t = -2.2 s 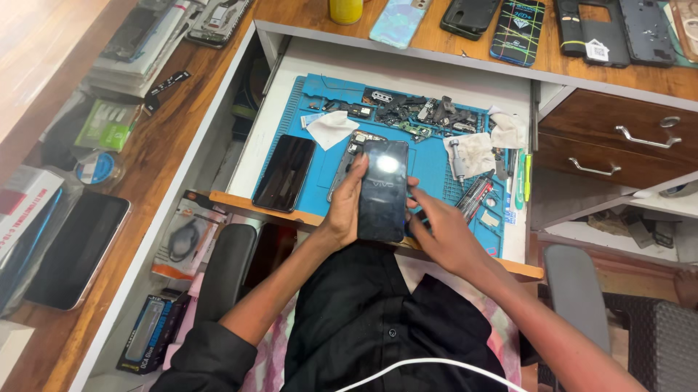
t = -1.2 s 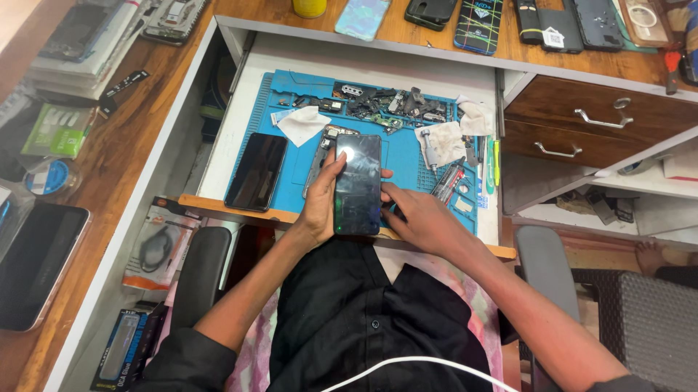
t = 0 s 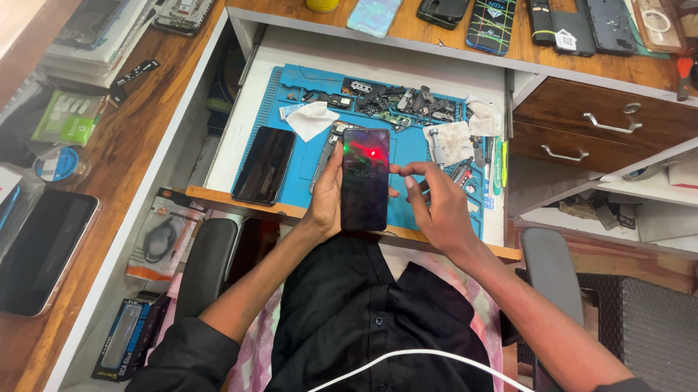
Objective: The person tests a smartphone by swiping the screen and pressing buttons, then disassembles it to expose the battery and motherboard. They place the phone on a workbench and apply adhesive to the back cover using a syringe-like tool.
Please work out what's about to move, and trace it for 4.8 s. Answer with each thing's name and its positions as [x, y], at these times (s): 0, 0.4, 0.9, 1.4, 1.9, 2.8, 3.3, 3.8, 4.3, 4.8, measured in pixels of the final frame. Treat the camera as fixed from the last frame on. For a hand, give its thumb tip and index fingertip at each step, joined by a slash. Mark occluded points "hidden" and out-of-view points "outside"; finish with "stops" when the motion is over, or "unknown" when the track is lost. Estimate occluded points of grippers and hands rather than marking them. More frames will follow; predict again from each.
left hand: [335, 145]/[382, 152] [340, 151]/[372, 140] [348, 157]/[385, 147] [344, 155]/[387, 150] [335, 151]/[384, 145] [338, 155]/[379, 143] [343, 158]/[381, 147] [342, 154]/[387, 151] [339, 153]/[380, 143] [336, 151]/[379, 144]
right hand: [406, 181]/[406, 171] [384, 202]/[393, 150] [396, 191]/[398, 148] [403, 193]/[400, 162] [384, 211]/[402, 147] [391, 199]/[399, 149] [398, 192]/[396, 161] [404, 195]/[397, 167] [383, 228]/[375, 197] [398, 214]/[393, 195]

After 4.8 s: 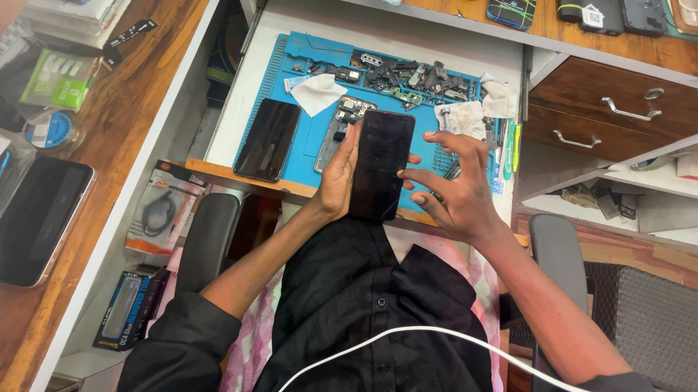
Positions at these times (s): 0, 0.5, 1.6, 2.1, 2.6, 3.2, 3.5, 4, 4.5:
black smartphone with no back cover: [382, 166] [385, 164] [383, 163] [381, 162] [380, 161] [382, 162] [384, 165] [368, 149] [368, 150]
left hand: [347, 126]/[393, 121] [346, 127]/[391, 121] [346, 126]/[387, 117] [343, 123]/[390, 120] [340, 122]/[388, 117] [345, 123]/[394, 120] [349, 124]/[399, 121] [332, 122]/[377, 110] [330, 124]/[375, 109]
right hand: [410, 196]/[405, 176] [398, 222]/[392, 195] [408, 186]/[400, 150] [405, 203]/[390, 181] [400, 221]/[389, 198] [406, 200]/[392, 175] [417, 169]/[420, 126] [381, 206]/[381, 173] [368, 224]/[361, 180]

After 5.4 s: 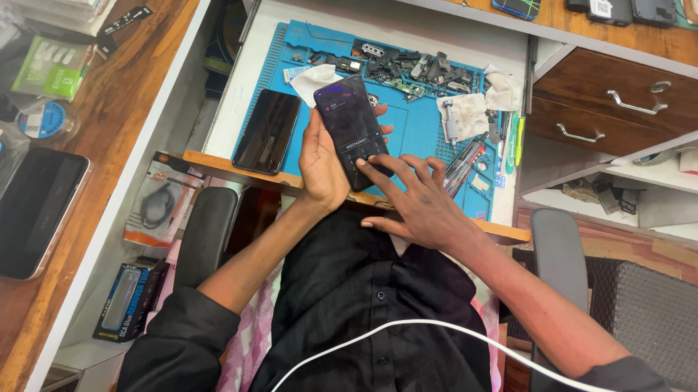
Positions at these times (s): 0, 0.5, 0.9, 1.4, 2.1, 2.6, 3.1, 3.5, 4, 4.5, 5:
left hand: [306, 111]/[359, 93] [300, 107]/[348, 86] [299, 107]/[344, 82] [306, 107]/[351, 86] [314, 109]/[365, 89] [310, 110]/[356, 88] [311, 111]/[359, 91] [314, 111]/[367, 92] [311, 111]/[364, 91] stops

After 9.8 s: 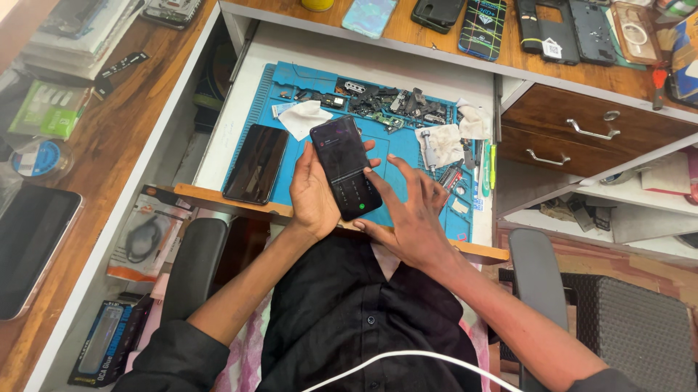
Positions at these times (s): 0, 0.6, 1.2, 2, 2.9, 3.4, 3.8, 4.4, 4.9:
black smartphone with no back cover: [346, 168] [347, 169] [351, 172] [353, 172] [356, 173] [359, 175] [355, 174] [361, 177] [351, 180]
left hand: [304, 142]/[351, 128] [306, 142]/[349, 128] [311, 145]/[358, 134] [316, 143]/[353, 133] [321, 144]/[365, 139] [323, 149]/[361, 138] [318, 145]/[362, 137] [343, 146]/[366, 136] [334, 139]/[414, 151]
right hand: [356, 228]/[368, 173] [357, 224]/[369, 174] [356, 228]/[362, 177] [362, 217]/[378, 164] [376, 196]/[392, 166] [361, 210]/[371, 170] [377, 208]/[387, 175] [396, 188]/[405, 148] [413, 181]/[410, 159]

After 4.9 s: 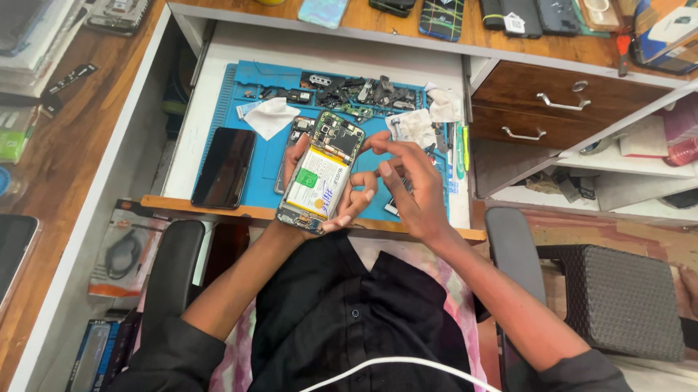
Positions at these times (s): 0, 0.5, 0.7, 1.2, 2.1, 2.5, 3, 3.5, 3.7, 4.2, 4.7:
black smartphone with no back cover: [321, 173] [337, 197] [338, 200] [336, 203] [360, 204] [362, 205] [365, 206] [363, 208] stops
left hand: [298, 132]/[381, 137] [325, 160]/[389, 217] [330, 161]/[396, 176] [336, 167]/[380, 146] [358, 177]/[367, 155] [360, 177]/[368, 154] [353, 173]/[366, 160] [347, 169]/[359, 162] [343, 169]/[355, 170] [350, 172]/[355, 167] [349, 174]/[355, 168]
right hand: [383, 168]/[379, 146] [385, 157]/[367, 152] [382, 156]/[366, 169] [378, 160]/[368, 174] [382, 155]/[375, 165] [381, 157]/[368, 160] [378, 161]/[365, 165] [375, 164]/[365, 167] [372, 167]/[364, 173] stops

